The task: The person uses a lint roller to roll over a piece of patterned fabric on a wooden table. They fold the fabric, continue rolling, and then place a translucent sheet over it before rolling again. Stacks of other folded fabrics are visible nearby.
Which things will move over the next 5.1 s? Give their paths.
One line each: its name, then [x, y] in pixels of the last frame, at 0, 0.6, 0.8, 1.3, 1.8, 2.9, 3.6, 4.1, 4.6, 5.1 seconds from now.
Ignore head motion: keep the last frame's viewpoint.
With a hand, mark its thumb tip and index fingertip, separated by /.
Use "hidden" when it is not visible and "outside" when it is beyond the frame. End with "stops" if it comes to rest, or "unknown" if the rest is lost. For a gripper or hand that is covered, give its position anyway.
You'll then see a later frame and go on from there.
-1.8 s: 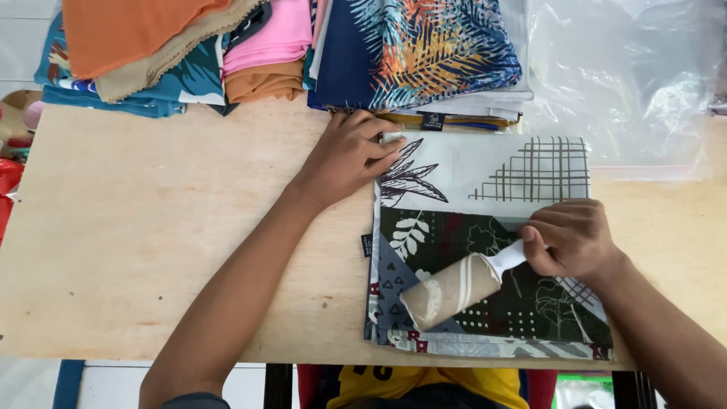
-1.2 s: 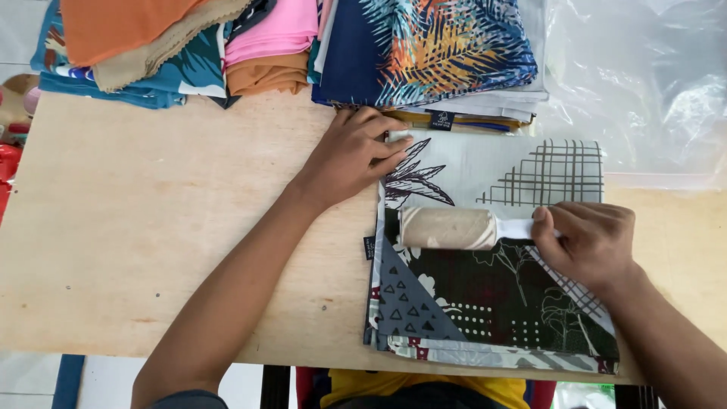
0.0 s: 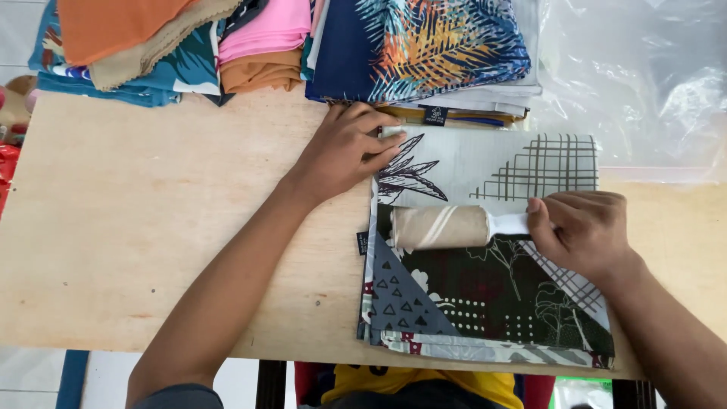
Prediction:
lint roller with white handle: [451, 227] [466, 234] [435, 252] [449, 295] [488, 220] [495, 259] [447, 283] [454, 379] [548, 291] [567, 273]
left hand: [397, 151]/[404, 144] [396, 151]/[406, 144] [394, 149]/[403, 143] [395, 149]/[401, 143] [393, 150]/[402, 140] [390, 151]/[399, 140] [391, 149]/[398, 138] [391, 150]/[398, 140] [399, 150]/[406, 136] [458, 154]/[475, 139]
right hand: [532, 202]/[552, 238] [552, 194]/[545, 223] [513, 233]/[517, 249] [518, 239]/[534, 266] [568, 210]/[587, 260] [586, 262]/[596, 315] [526, 283]/[549, 332] [527, 329]/[550, 365] [643, 293]/[627, 324] [667, 267]/[650, 303]

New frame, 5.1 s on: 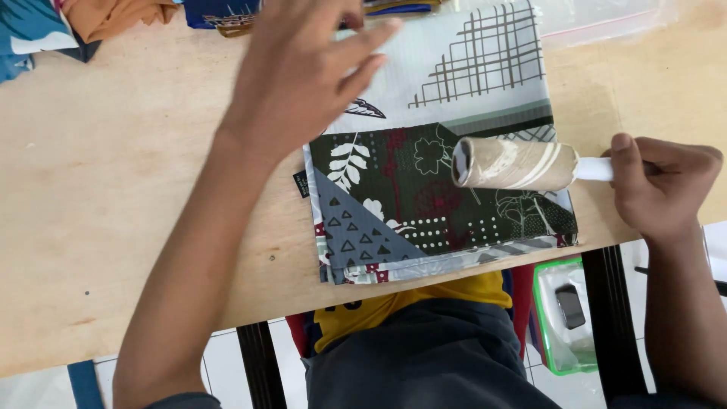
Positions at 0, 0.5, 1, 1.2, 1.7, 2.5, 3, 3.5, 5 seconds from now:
lint roller with white handle: [526, 165] [507, 183] [521, 232] [515, 201] [535, 197] [534, 189] [545, 215] [541, 219] [545, 195]
left hand: [378, 53]/[390, 26] [441, 78]/[453, 62] [439, 75]/[457, 59] [440, 75]/[459, 58] [449, 71]/[459, 52] [448, 73]/[461, 54] [448, 72]/[457, 56] [451, 69]/[455, 58] [446, 72]/[461, 56]
right hand: [623, 130]/[611, 173] [593, 142]/[599, 180] [589, 162]/[581, 195] [591, 159]/[580, 169] [629, 132]/[619, 162] [629, 132]/[631, 168] [636, 136]/[620, 161] [625, 143]/[636, 180] [650, 124]/[633, 161]

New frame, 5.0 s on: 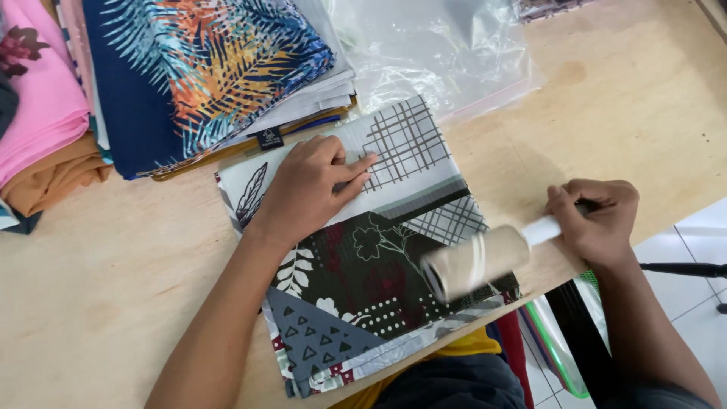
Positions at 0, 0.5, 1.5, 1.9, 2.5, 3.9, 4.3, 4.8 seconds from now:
lint roller with white handle: [486, 258] [473, 263] [469, 243] [480, 263] [494, 291] [483, 275] [497, 298] [481, 237]
right hand: [551, 183]/[549, 216] [533, 198]/[539, 225] [538, 185]/[540, 220] [533, 190]/[541, 225] [527, 199]/[544, 235] [542, 198]/[554, 225] [550, 201]/[549, 233] [568, 176]/[558, 204]

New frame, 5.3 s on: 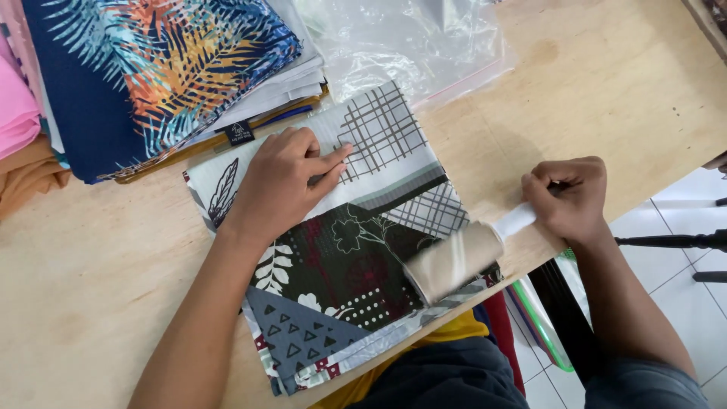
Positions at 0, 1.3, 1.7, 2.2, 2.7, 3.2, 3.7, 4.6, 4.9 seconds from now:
lint roller with white handle: [463, 256] [475, 128] [369, 97] [356, 70] [371, 107] [384, 111] [401, 134] [346, 85] [345, 123]
left hand: [341, 167]/[350, 147] [488, 302]/[512, 266] [481, 294]/[510, 268] [483, 290]/[504, 261] [481, 295]/[506, 267] [485, 299]/[509, 265] [478, 294]/[509, 264] [479, 292]/[510, 273] [486, 297]/[512, 267]
right hand: [531, 176]/[550, 209] [540, 108]/[535, 167] [439, 30]/[464, 71] [452, 27]/[467, 73] [453, 42]/[463, 78] [452, 42]/[470, 78] [450, 55]/[470, 78] [441, 33]/[476, 77] [403, 108]/[428, 80]

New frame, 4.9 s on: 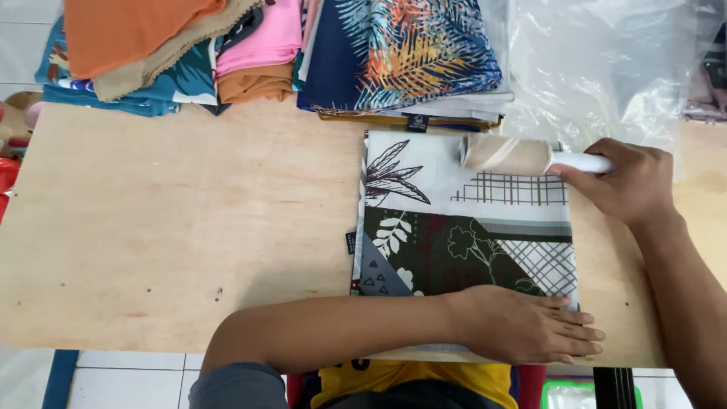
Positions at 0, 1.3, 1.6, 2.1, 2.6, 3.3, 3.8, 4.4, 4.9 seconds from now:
lint roller with white handle: [516, 157] [499, 147] [519, 159] [448, 13] [460, 23] stops
folded green and pale gray patterned fabric: [466, 236] [466, 236] [466, 236] [466, 236] [463, 246] [492, 229] [502, 173] [469, 235] [466, 244]
left hand: [560, 364]/[597, 352] [573, 363]/[607, 350] [577, 372]/[620, 365] [452, 146]/[430, 134] [385, 146]/[373, 134] [381, 118]/[384, 108] [350, 228]/[360, 217] [376, 330]/[378, 321] [371, 157]/[382, 137]
right hand: [555, 170]/[589, 158] [523, 182]/[544, 165] [537, 187]/[563, 164] [468, 71]/[478, 53] [555, 170]/[562, 143] [664, 152]/[654, 149] [665, 267]/[681, 256] [580, 344]/[573, 331] [529, 120]/[531, 100]

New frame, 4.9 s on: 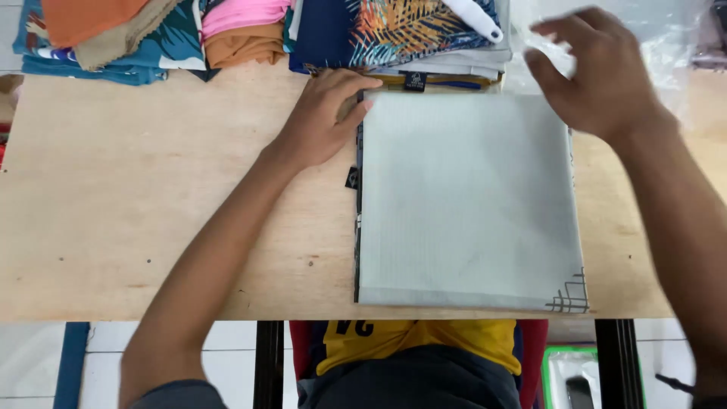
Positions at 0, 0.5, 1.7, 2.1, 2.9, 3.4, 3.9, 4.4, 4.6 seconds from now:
lint roller with white handle: [460, 6] hidden [412, 113] [419, 121] [434, 162] [432, 133] [441, 89] [436, 129] [435, 75]
left hand: [369, 106]/[380, 86] [395, 121]/[397, 95] [539, 310]/[565, 288] [534, 321]/[566, 295] [546, 316]/[576, 294] [549, 316]/[578, 295] [545, 320]/[576, 297] [537, 318]/[574, 297] [539, 318]/[573, 295]

